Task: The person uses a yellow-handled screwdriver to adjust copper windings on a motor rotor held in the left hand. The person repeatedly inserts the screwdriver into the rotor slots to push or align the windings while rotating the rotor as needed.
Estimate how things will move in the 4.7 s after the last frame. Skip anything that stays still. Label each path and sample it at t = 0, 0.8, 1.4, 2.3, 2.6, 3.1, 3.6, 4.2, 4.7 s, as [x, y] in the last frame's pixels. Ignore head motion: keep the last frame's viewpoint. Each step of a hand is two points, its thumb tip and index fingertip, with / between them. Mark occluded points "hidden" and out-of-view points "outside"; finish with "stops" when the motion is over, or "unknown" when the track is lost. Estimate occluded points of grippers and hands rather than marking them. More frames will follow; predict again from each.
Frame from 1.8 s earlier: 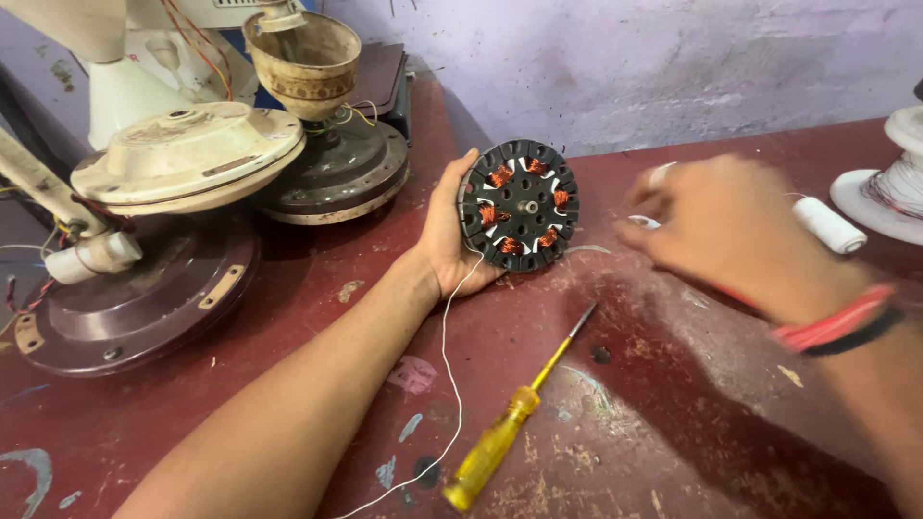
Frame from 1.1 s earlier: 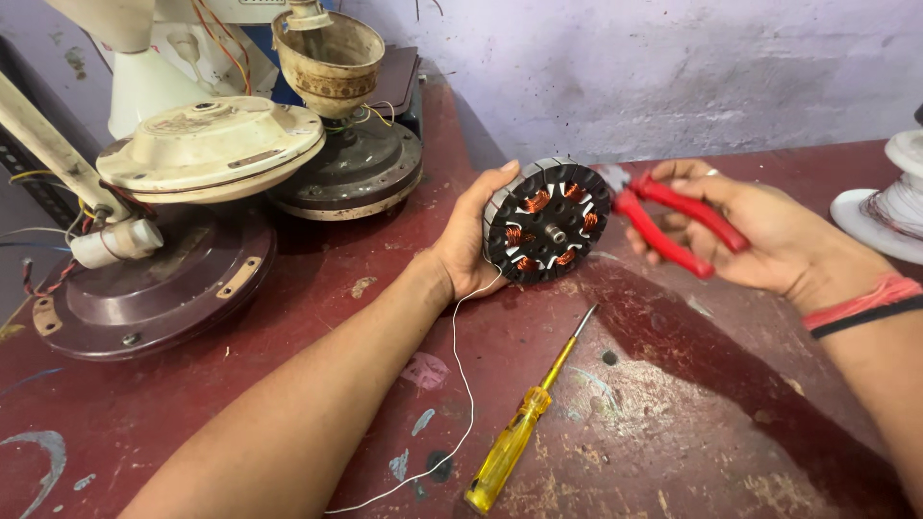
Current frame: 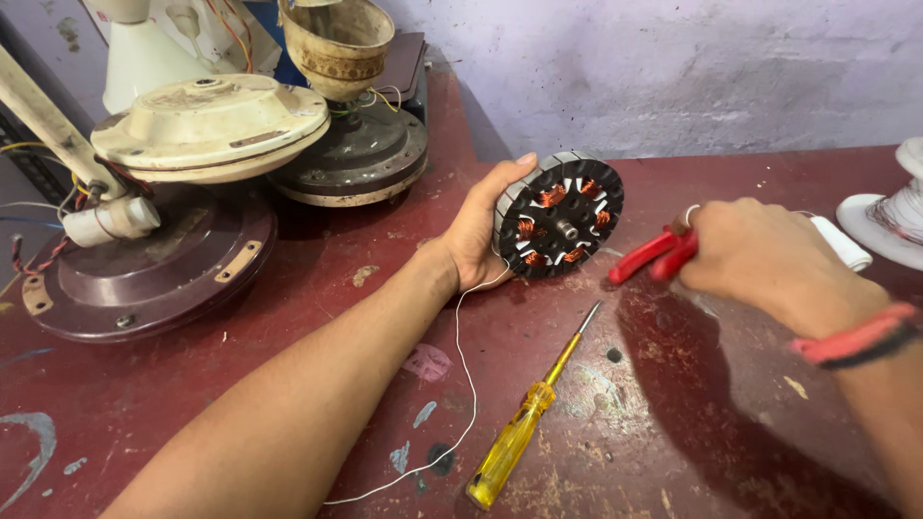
black motor rotor with copper windings: [560, 218] [554, 228] [562, 227] [561, 230] [559, 231] [559, 233] [545, 235] [551, 229] [545, 238]
yellow-handled screwdriver: [534, 404] [682, 118] [586, 67] [582, 97] [572, 104] [560, 99] [561, 108] [561, 100] [560, 109]
red-handled cutting pliers: [663, 252] [655, 277] stops
left hand: [528, 156]/[576, 185] [528, 169]/[575, 198] [529, 165]/[575, 197] [530, 165]/[573, 196] [525, 167]/[572, 196] [527, 172]/[572, 187] [524, 165]/[569, 191] [524, 166]/[572, 187] [528, 171]/[568, 204]
right hand: [685, 269]/[686, 257] [619, 189]/[605, 198] [582, 114]/[568, 111] [575, 114]/[559, 112] [558, 123]/[553, 126] [545, 131]/[545, 123] [543, 138]/[547, 147] [538, 129]/[548, 122] [541, 140]/[558, 149]

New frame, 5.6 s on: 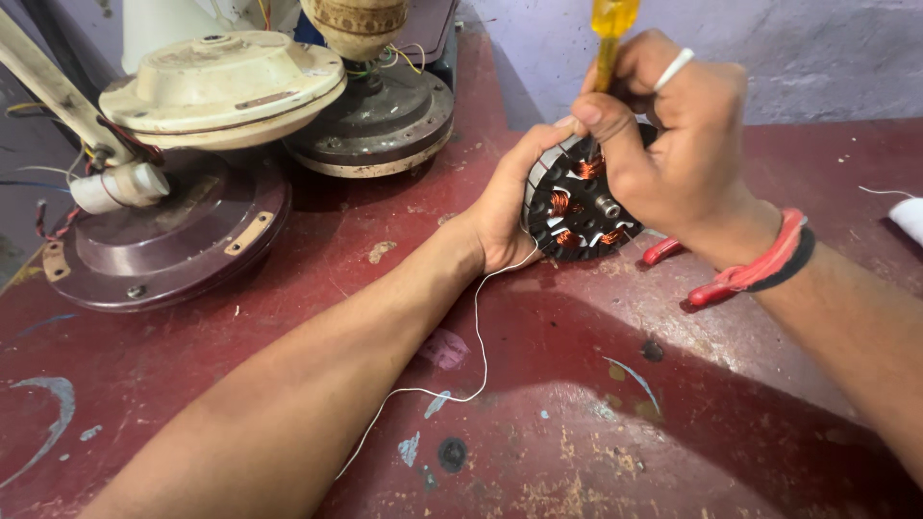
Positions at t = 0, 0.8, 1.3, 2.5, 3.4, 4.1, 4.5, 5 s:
black motor rotor with copper windings: [583, 199] [600, 194] [601, 193] [611, 180] stops
yellow-handled screwdriver: [611, 29] [656, 3] outside outside outside outside outside outside
left hand: [566, 119]/[618, 148] [572, 116]/[625, 155] [571, 111]/[626, 150] [577, 104]/[636, 137] [580, 102]/[644, 134] [580, 99]/[625, 132] stops
right hand: [578, 89]/[601, 100] [629, 37]/[637, 63] [633, 41]/[642, 63] [636, 68]/[639, 34] [636, 67]/[644, 47] [609, 84]/[626, 62] [615, 79]/[626, 57] [621, 84]/[626, 66]

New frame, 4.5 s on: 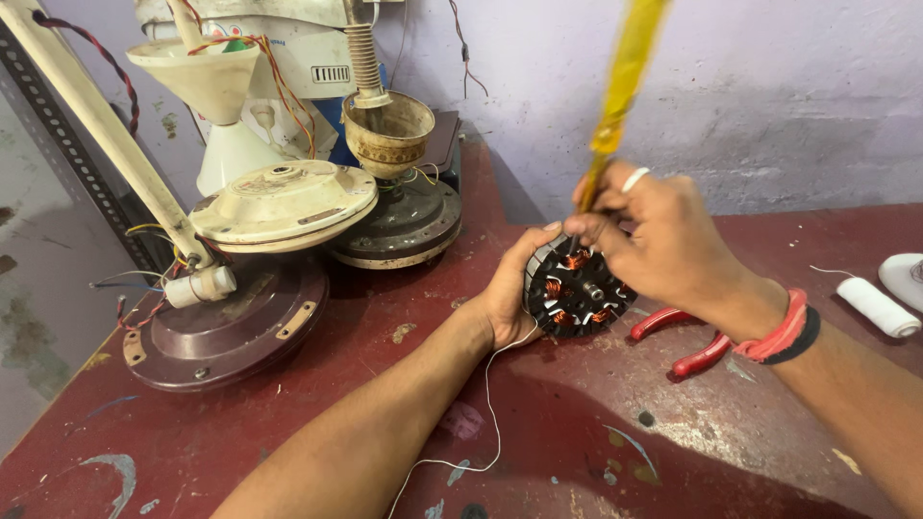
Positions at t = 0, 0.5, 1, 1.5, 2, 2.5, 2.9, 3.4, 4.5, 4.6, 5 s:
yellow-handled screwdriver: [613, 118] [607, 121] [608, 114] [613, 128] [690, 154] [620, 135] [683, 215] [851, 194] [801, 210] [798, 210] [799, 242]
left hand: [554, 224]/[598, 247] [554, 223]/[596, 246] [554, 221]/[602, 249] [552, 222]/[594, 251] [545, 223]/[595, 249] [550, 222]/[596, 251] [549, 221]/[595, 247] [561, 234]/[608, 260] stops
right hand: [575, 217]/[580, 203] [579, 219]/[582, 208] [576, 214]/[587, 202] [577, 223]/[587, 211] [587, 224]/[594, 222] [583, 225]/[585, 216] [589, 234]/[594, 232] [710, 215]/[721, 214] [675, 237]/[690, 233] [671, 236]/[686, 233] [659, 253]/[677, 251]

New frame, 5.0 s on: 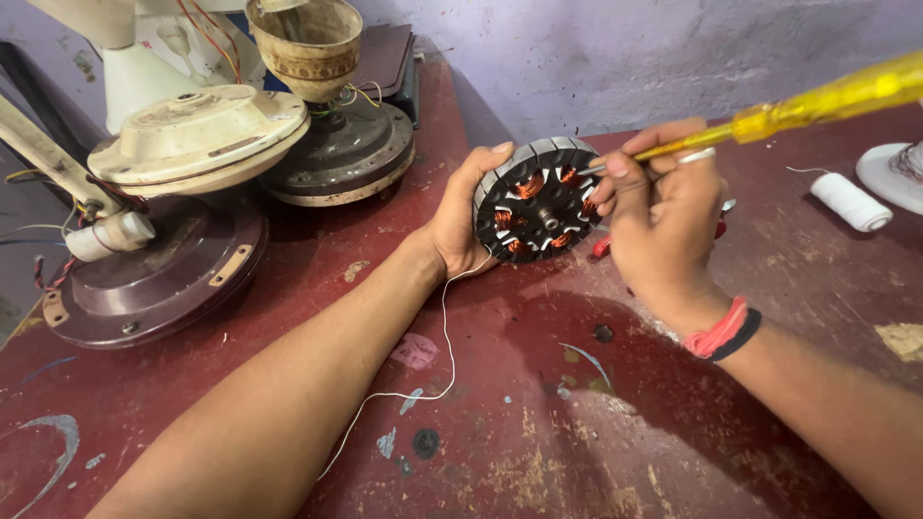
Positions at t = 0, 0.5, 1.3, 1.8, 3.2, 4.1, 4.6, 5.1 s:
yellow-handled screwdriver: [761, 123] [765, 97] [792, 69] [778, 76] [783, 72] [768, 79] [777, 71] [774, 61]
right hand: [611, 153]/[631, 148] [626, 139]/[640, 133] [637, 131]/[653, 124] [634, 137]/[650, 127] [626, 131]/[634, 124] [626, 132]/[641, 123] [630, 134]/[645, 126] [634, 130]/[649, 122]

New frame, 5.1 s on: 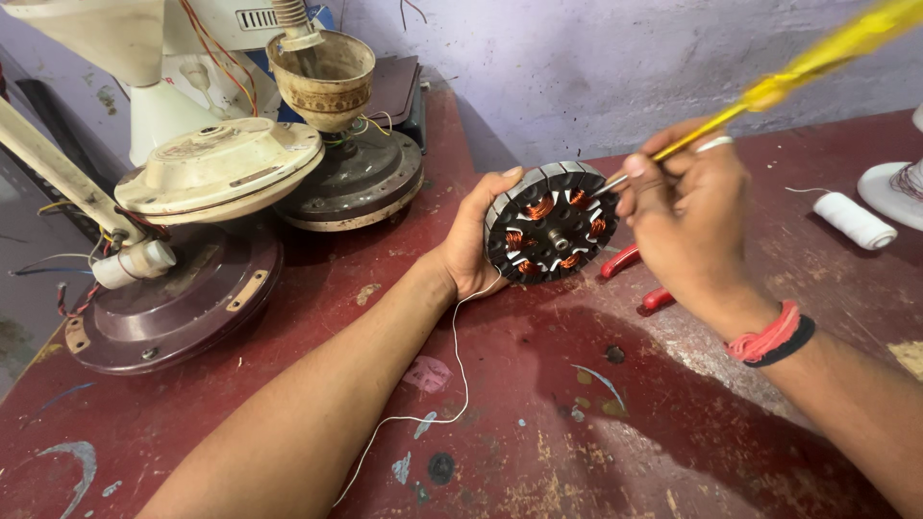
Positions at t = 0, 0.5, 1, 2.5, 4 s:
yellow-handled screwdriver: [769, 91] [769, 95] [751, 107] [743, 163] [708, 198]
left hand: [513, 167]/[570, 184] [513, 166]/[570, 188] [513, 168]/[571, 183] [500, 155]/[557, 181] [545, 162]/[581, 194]
right hand: [637, 156]/[651, 149] [636, 161]/[649, 152] [622, 169]/[632, 160] [655, 171]/[640, 190] [569, 221]/[567, 217]

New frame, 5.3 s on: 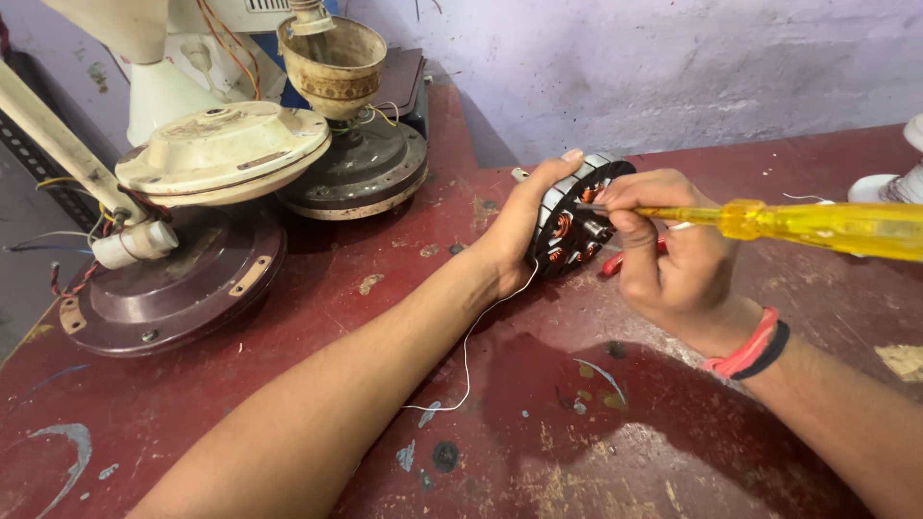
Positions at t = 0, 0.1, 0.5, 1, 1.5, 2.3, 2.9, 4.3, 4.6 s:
yellow-handled screwdriver: [750, 221] [726, 201] [719, 172] [724, 175] [720, 165] [737, 168] [738, 188] [702, 201] [681, 188]
right hand: [610, 203]/[611, 200] [599, 208]/[596, 209] [587, 207]/[590, 208] [590, 199]/[594, 200] [587, 202]/[588, 204] [597, 194]/[595, 194] [595, 198]/[597, 196] [586, 217]/[582, 213] [584, 224]/[575, 221]

